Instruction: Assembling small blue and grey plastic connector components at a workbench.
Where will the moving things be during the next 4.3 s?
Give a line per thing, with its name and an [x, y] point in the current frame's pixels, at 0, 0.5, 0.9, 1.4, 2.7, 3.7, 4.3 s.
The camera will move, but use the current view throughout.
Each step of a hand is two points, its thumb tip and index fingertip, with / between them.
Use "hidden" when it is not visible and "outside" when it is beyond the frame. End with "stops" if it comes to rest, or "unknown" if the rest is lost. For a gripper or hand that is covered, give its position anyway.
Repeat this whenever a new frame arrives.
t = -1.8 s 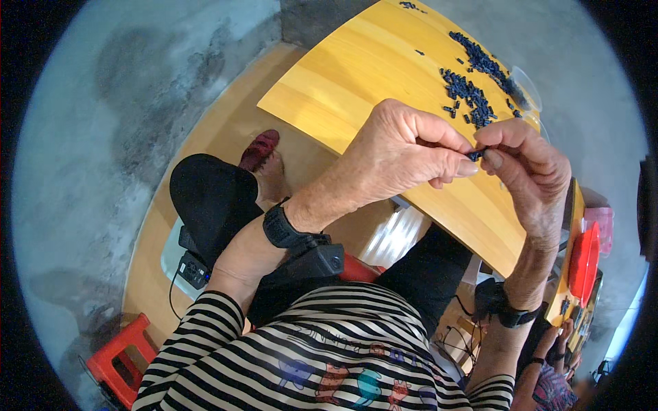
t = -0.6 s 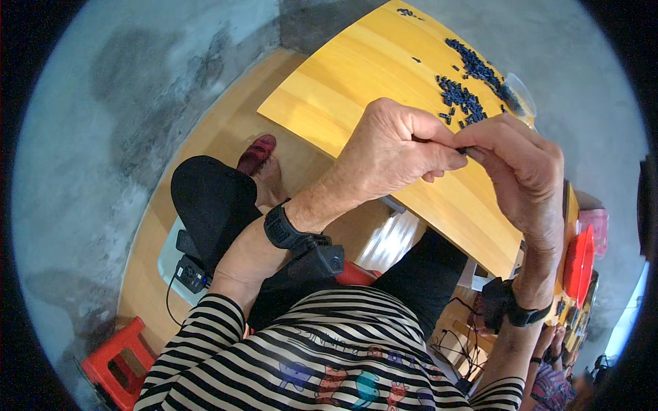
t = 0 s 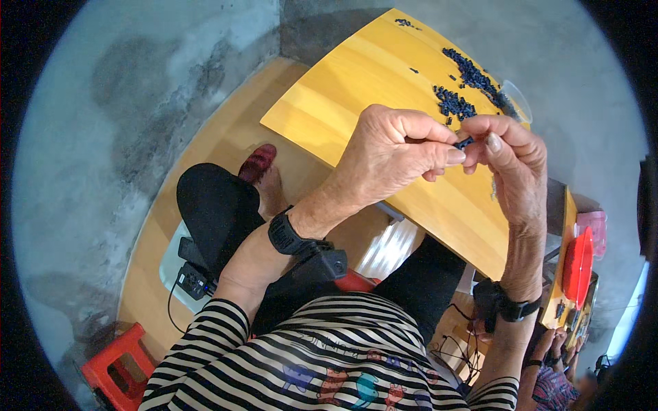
small dark blue connector piece: [463, 144] [464, 148] [466, 154] [465, 150] [465, 143] [470, 173] [463, 161]
left hand: [457, 154]/[454, 151] [461, 160]/[456, 155] [463, 165]/[460, 162] [465, 161]/[461, 158] [462, 149]/[463, 147] [470, 177]/[469, 180] [460, 165]/[458, 161]
right hand: [485, 136]/[468, 125] [476, 137]/[468, 139] [473, 137]/[470, 140] [472, 135]/[466, 131] [485, 122]/[468, 121] [474, 161]/[471, 162] [466, 156]/[464, 158]

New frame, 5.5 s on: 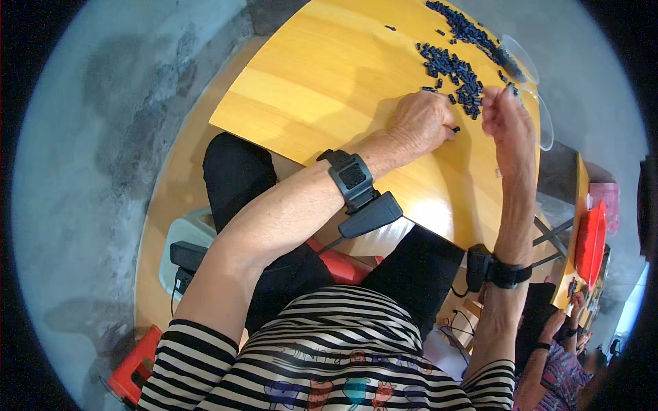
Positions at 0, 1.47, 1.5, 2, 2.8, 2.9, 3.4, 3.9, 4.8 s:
small dark blue connector piece: [455, 129] hidden hidden hidden [421, 78] [434, 70] [507, 188] hidden hidden
left hand: [449, 135]/[445, 131] [440, 135]/[441, 134] [440, 137]/[440, 135] [440, 142]/[445, 134] [418, 79]/[409, 77] [427, 77]/[418, 75] [505, 187]/[500, 183] [430, 99]/[431, 75] [451, 82]/[447, 52]
right hand: [493, 94]/[480, 99] [465, 71]/[430, 70] [464, 72]/[430, 71] [466, 78]/[433, 73] [474, 172]/[478, 155] [479, 189]/[483, 173] [499, 192]/[513, 172] [524, 235]/[527, 232] [460, 110]/[474, 90]

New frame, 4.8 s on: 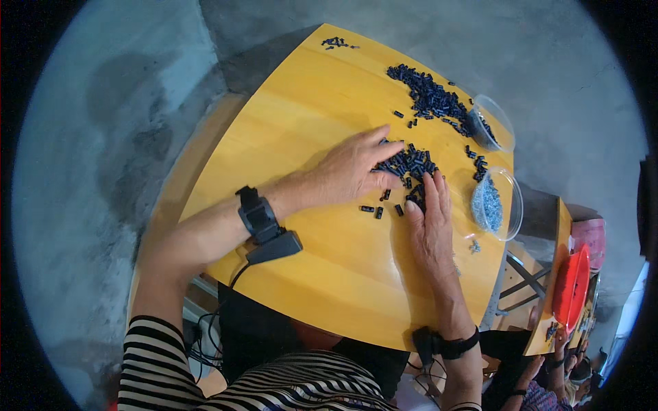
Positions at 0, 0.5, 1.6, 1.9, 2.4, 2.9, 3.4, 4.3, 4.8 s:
rounded heap of dark blue connectors: [411, 167] [411, 167] [411, 167] [411, 167] [411, 167] [411, 167] [411, 167] [399, 182] [405, 185]
left hand: [397, 186]/[398, 144] [428, 97]/[432, 87] [414, 115]/[424, 105] [403, 113]/[415, 102] [398, 96]/[401, 86] [390, 101]/[394, 96] [373, 140]/[379, 113] [369, 223]/[388, 160] [389, 230]/[405, 171]
right hand: [410, 206]/[430, 179] [445, 125]/[453, 116] [406, 121]/[419, 104] [395, 118]/[413, 104] [385, 112]/[404, 89] [377, 115]/[379, 105] [362, 144]/[360, 125] [385, 234]/[432, 193] [403, 222]/[437, 179]

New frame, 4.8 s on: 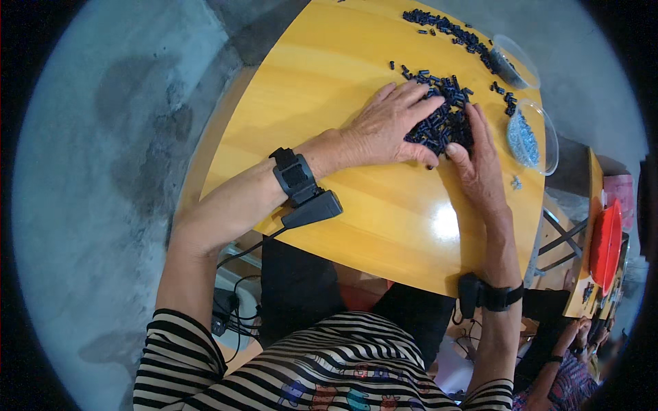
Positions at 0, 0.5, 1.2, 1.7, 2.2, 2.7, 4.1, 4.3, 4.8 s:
clear plastic bowl of silvery-blue screws: [532, 137] [532, 137] [532, 137] [529, 138] [505, 98] [450, 53] [518, 112] [523, 114] [517, 108]
left hand: [429, 164]/[438, 101] [437, 108]/[424, 71] [383, 86]/[378, 56] [402, 63]/[402, 40] [496, 66]/[472, 54] [431, 33]/[429, 33] [515, 90]/[505, 96] [523, 93]/[518, 101] [431, 22]/[418, 1]
right hand: [443, 151]/[471, 110] [435, 186]/[470, 137] [477, 150]/[497, 121] [545, 160]/[552, 149] [538, 124]/[542, 102] [528, 123]/[534, 115] [453, 113]/[470, 82] [499, 127]/[498, 100] [536, 81]/[530, 84]

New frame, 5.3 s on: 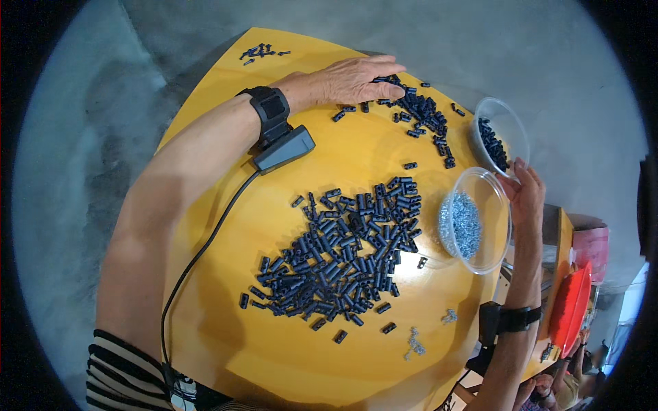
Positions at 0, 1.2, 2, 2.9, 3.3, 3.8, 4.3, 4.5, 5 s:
elongated heap of dark blue connectors: [416, 107] [417, 110] [413, 118] [373, 130] [380, 132] [357, 146] [357, 155] [361, 167] [348, 205]
left hand: [403, 98]/[399, 70] [430, 107]/[437, 96] [429, 116]/[437, 111] [390, 77]/[399, 65] [397, 109]/[404, 97] [383, 124]/[396, 117] [389, 132]/[403, 119] [384, 148]/[398, 134] [368, 190]/[388, 169]
right hand: [520, 164]/[513, 158] [452, 102]/[453, 97] [448, 111]/[454, 115] [436, 127]/[451, 126] [438, 107]/[445, 134] [431, 96]/[432, 98] [412, 125]/[409, 129] [401, 138]/[404, 138] [399, 167]/[393, 162]

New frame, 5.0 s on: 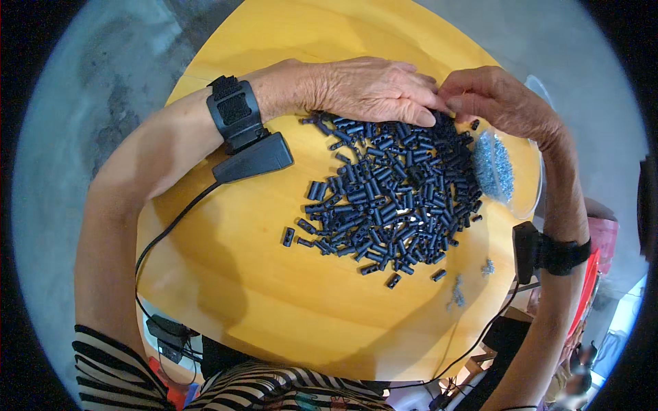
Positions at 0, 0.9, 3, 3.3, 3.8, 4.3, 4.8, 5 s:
clear plastic bowl of silvery-blue screws: [509, 170] [515, 160] [524, 179] stops
rounded heap of dark blue connectors: [389, 195] [388, 186] [398, 206] stops
left hand: [425, 126]/[440, 111] [462, 147]/[471, 133] [326, 317]/[343, 309] [332, 322]/[347, 316] [360, 303]/[371, 292] [398, 260]/[400, 257] [391, 247]/[389, 242] [386, 257]/[386, 253]
right hand: [454, 110]/[442, 106] [545, 163]/[539, 151] [439, 336]/[456, 329] [437, 316]/[445, 309] [450, 317]/[457, 309] [426, 296]/[424, 293] [408, 343]/[407, 341] [402, 343]/[402, 341]

